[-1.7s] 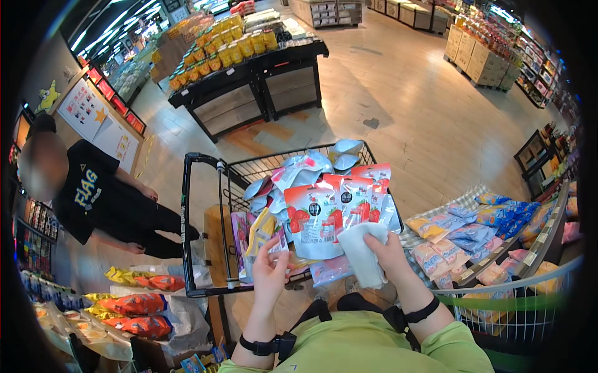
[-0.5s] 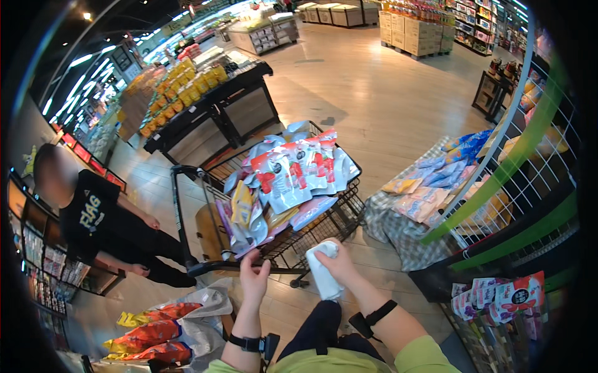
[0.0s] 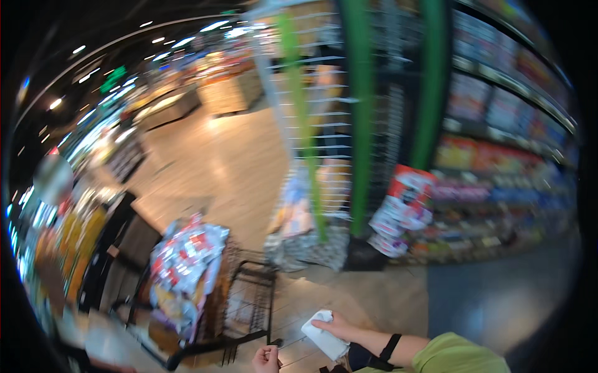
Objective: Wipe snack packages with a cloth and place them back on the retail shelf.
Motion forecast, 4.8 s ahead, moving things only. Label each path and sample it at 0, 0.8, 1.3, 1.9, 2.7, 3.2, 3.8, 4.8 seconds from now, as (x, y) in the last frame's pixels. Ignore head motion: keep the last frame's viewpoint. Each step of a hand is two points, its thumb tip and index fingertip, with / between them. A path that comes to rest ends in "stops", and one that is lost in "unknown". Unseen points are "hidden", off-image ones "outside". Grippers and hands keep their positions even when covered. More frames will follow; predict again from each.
white cloth: (323, 336) (513, 316) (529, 264) (540, 202) (541, 188) (543, 185) (545, 189) (542, 202)
left hand: (276, 347)/(275, 346) (499, 292)/(494, 293) (523, 238)/(520, 240) (529, 180)/(529, 176) (527, 173)/(524, 161) (527, 174)/(524, 162) (524, 166)/(519, 159) (525, 213)/(524, 210)
right hand: (315, 321)/(315, 320) (519, 303)/(518, 304) (533, 252)/(533, 252) (538, 196)/(539, 187) (535, 178)/(533, 166) (537, 176)/(536, 164) (540, 175)/(540, 174) (537, 200)/(533, 192)

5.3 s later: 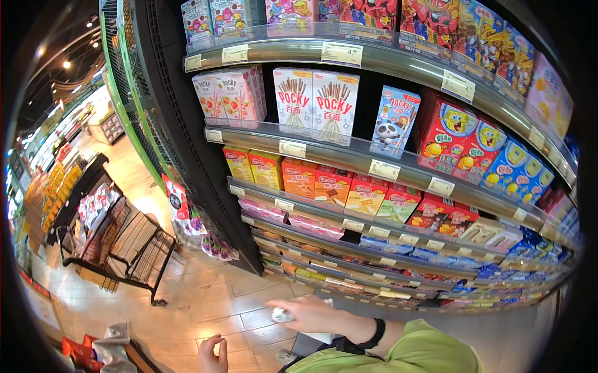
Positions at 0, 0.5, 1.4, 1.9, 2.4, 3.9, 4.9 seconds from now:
white cloth: (304, 324) (205, 319) (107, 247) (87, 233) (97, 230) (184, 229) (132, 239)
red strawberry jelly pouch: (176, 199) (176, 199) (176, 199) (176, 199) (176, 199) (175, 201) (133, 208)
left hand: (226, 343)/(222, 339) (171, 335)/(168, 330) (94, 270)/(93, 268) (85, 234)/(81, 230) (84, 230)/(80, 224) (175, 202)/(171, 202) (134, 221)/(140, 215)
right hand: (282, 324)/(271, 304) (186, 312)/(182, 297) (102, 245)/(102, 241) (84, 230)/(86, 227) (95, 224)/(100, 221) (190, 209)/(197, 208) (138, 224)/(145, 223)

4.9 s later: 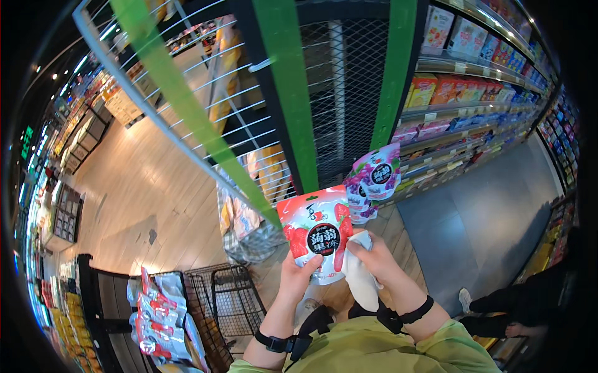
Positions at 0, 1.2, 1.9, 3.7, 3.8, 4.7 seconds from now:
white cloth: (360, 272) (218, 358) (386, 228) (404, 231) (402, 237) (340, 230)
red strawberry jelly pouch: (320, 235) (200, 334) (361, 259) (421, 219) (420, 217) (329, 274)
left hand: (320, 257)/(312, 242) (208, 345)/(216, 327) (319, 252)/(344, 246) (363, 232)/(390, 216) (357, 233)/(387, 216) (296, 298)/(314, 254)
right hand: (351, 243)/(349, 235) (249, 372)/(212, 368) (369, 262)/(379, 222) (396, 275)/(395, 240) (394, 279)/(392, 245) (346, 266)/(328, 236)

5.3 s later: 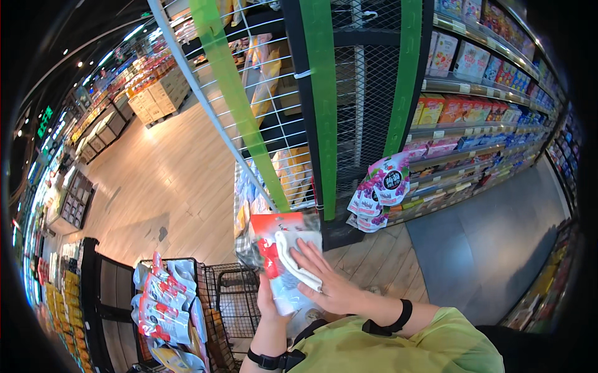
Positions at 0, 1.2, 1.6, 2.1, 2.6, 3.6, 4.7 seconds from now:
white cloth: (299, 256) (316, 336) (332, 347) (317, 330) (253, 344) (305, 335) (276, 320)
red strawberry jelly pouch: (288, 260) (324, 328) (298, 349) (273, 345) (220, 341) (231, 357) (195, 313)
left hand: (256, 275)/(281, 251) (318, 353)/(313, 338) (289, 358)/(297, 346) (251, 346)/(271, 336) (258, 361)/(251, 329) (218, 365)/(241, 340) (198, 312)/(219, 292)
right hand: (299, 293)/(291, 258) (327, 360)/(304, 346) (334, 360)/(323, 345) (302, 330)/(292, 323) (262, 360)/(250, 339) (288, 347)/(282, 325) (265, 303)/(262, 290)

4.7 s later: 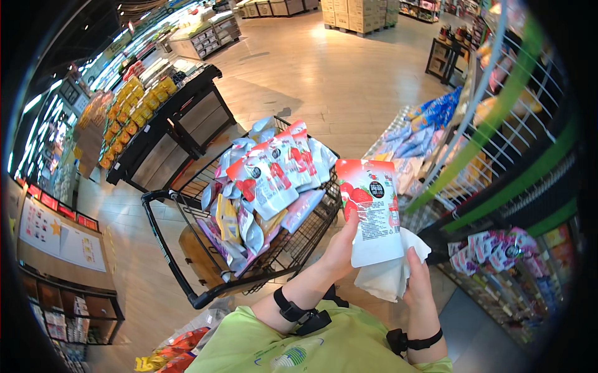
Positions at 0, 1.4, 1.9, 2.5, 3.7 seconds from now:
white cloth: (392, 270) (315, 144) (378, 168) (485, 262) (523, 272)
red strawberry jelly pouch: (371, 212) (281, 121) (329, 124) hidden hidden
left hand: (354, 209)/(384, 210) (270, 143)/(264, 143) (334, 145)/(341, 143) (455, 222)/(457, 221) (515, 252)/(513, 238)
right hand: (406, 251)/(403, 238) (295, 121)/(302, 123) (378, 164)/(385, 158) (487, 262)/(492, 259) (529, 263)/(530, 253)

